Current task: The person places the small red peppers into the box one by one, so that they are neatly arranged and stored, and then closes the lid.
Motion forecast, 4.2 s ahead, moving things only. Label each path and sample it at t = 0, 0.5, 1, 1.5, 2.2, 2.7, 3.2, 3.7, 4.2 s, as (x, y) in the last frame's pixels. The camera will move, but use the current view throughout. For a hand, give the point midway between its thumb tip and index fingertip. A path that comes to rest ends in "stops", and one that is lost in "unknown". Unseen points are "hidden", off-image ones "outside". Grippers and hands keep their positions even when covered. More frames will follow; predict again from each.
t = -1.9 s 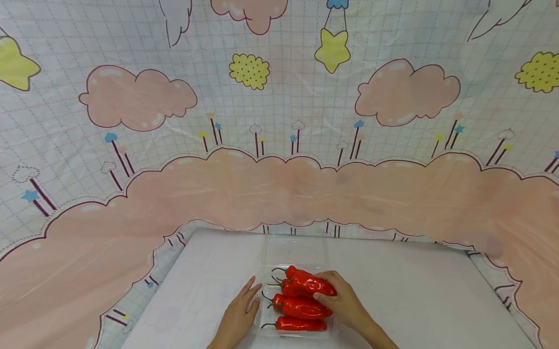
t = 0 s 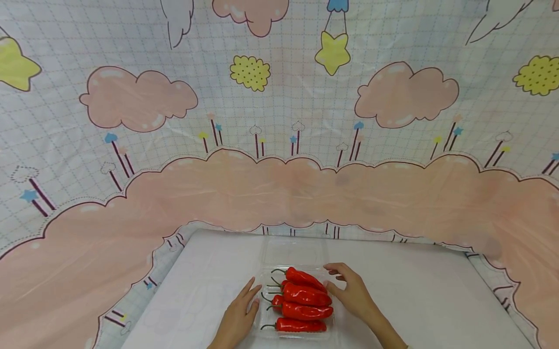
right hand: (318, 275) (326, 268) (328, 262) (327, 257) stops

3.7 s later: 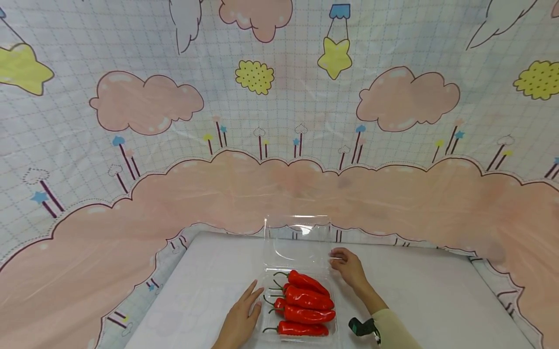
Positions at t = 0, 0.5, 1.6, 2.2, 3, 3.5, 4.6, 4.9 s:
clear plastic hinged box lid: (297, 243) (297, 242) (297, 246) (297, 247) (300, 246) (298, 250) (297, 260) (299, 262)
left hand: (257, 295) (257, 295) (241, 238) (257, 220) (260, 227) (255, 235) (251, 254) (253, 259)
right hand: (324, 257) (325, 258) (326, 262) (326, 262) (336, 240) (333, 243) (332, 263) (333, 267)

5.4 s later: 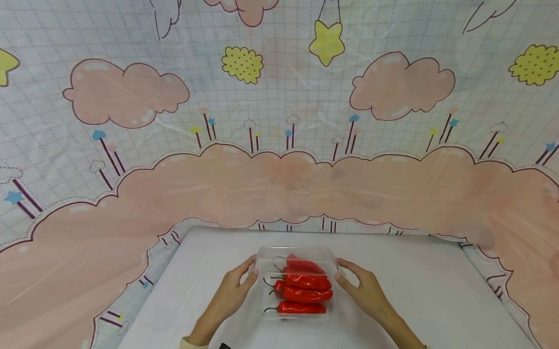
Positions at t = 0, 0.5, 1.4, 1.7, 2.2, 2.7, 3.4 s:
clear plastic hinged box lid: (295, 261) (297, 265) (298, 275) stops
left hand: (251, 261) (255, 268) (255, 278) (255, 280) (253, 285) stops
right hand: (329, 266) (328, 274) (327, 285) (328, 287) stops

